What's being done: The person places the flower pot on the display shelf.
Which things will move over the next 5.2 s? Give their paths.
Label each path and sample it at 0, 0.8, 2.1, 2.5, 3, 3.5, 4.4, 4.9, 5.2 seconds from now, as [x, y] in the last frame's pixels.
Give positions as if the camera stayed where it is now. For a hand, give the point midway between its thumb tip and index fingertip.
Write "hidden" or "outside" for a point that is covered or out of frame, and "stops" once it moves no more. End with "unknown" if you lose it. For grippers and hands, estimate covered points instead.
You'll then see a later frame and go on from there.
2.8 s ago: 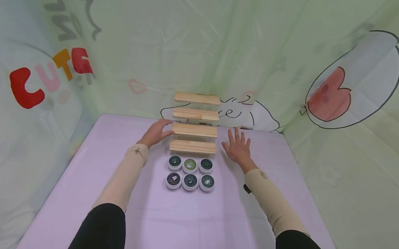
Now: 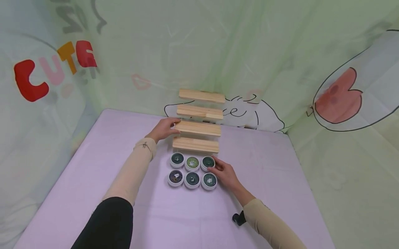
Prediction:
white pot with dark green plant: [208, 163] [211, 162] [204, 117] [201, 106] [200, 94] [199, 92] [195, 90] stops
right hand: [219, 162] [222, 160] [216, 116] [210, 104] [208, 94] [207, 91] [204, 92] [212, 93] [218, 105]

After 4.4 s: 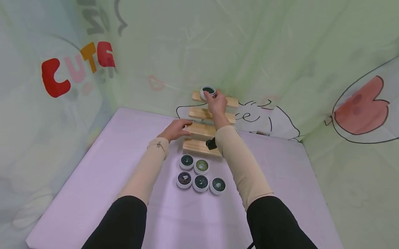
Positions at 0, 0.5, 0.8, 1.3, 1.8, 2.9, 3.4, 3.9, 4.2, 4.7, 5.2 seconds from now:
white pot with green and silver plant: [218, 186] [218, 186] [218, 186] [218, 186] [218, 186] [218, 186] [219, 185] [219, 185] [219, 183] [224, 175] [231, 150]
right hand: [217, 95] [225, 96] [231, 109] [240, 138] [241, 158] [232, 177] [228, 180] [227, 181] [228, 179] [232, 171] [241, 146]

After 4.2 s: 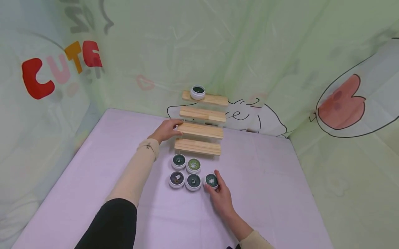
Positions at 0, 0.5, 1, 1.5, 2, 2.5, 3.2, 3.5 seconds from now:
white pot with green and silver plant: [211, 181] [215, 173] [222, 148] [226, 129] [229, 113] [225, 103] [220, 98] [219, 96]
right hand: [219, 177] [224, 168] [231, 144] [236, 124] [238, 110] [235, 100] [230, 94] [229, 93]

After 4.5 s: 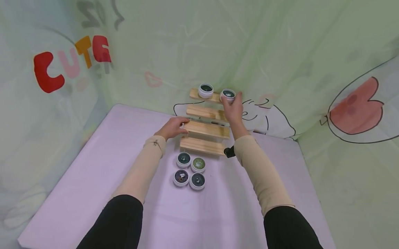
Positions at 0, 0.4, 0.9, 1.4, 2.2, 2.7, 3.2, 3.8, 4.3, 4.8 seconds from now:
white pot with dark teal plant: [198, 181] [198, 181] [198, 181] [198, 181] [198, 181] [198, 181] [199, 180] [206, 167] [209, 152] [209, 133]
right hand: [241, 95] [244, 107] [235, 143] [221, 166] [208, 180] [209, 178] [209, 176] [216, 165] [219, 150] [219, 130]

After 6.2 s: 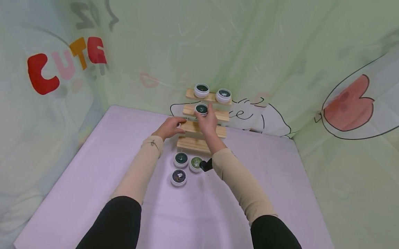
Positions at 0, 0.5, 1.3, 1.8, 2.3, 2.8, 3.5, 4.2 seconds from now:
right hand: [213, 107] [212, 106] [212, 106] [219, 115] [220, 130] [219, 141] [213, 156] [209, 160]

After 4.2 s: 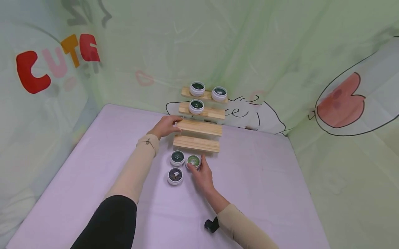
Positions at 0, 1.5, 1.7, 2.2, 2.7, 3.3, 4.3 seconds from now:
white pot with light green plant: [193, 162] [195, 161] [196, 160] [204, 147] [206, 140] [213, 127] [216, 113]
right hand: [206, 158] [204, 158] [206, 157] [214, 144] [215, 137] [223, 124] [227, 110]

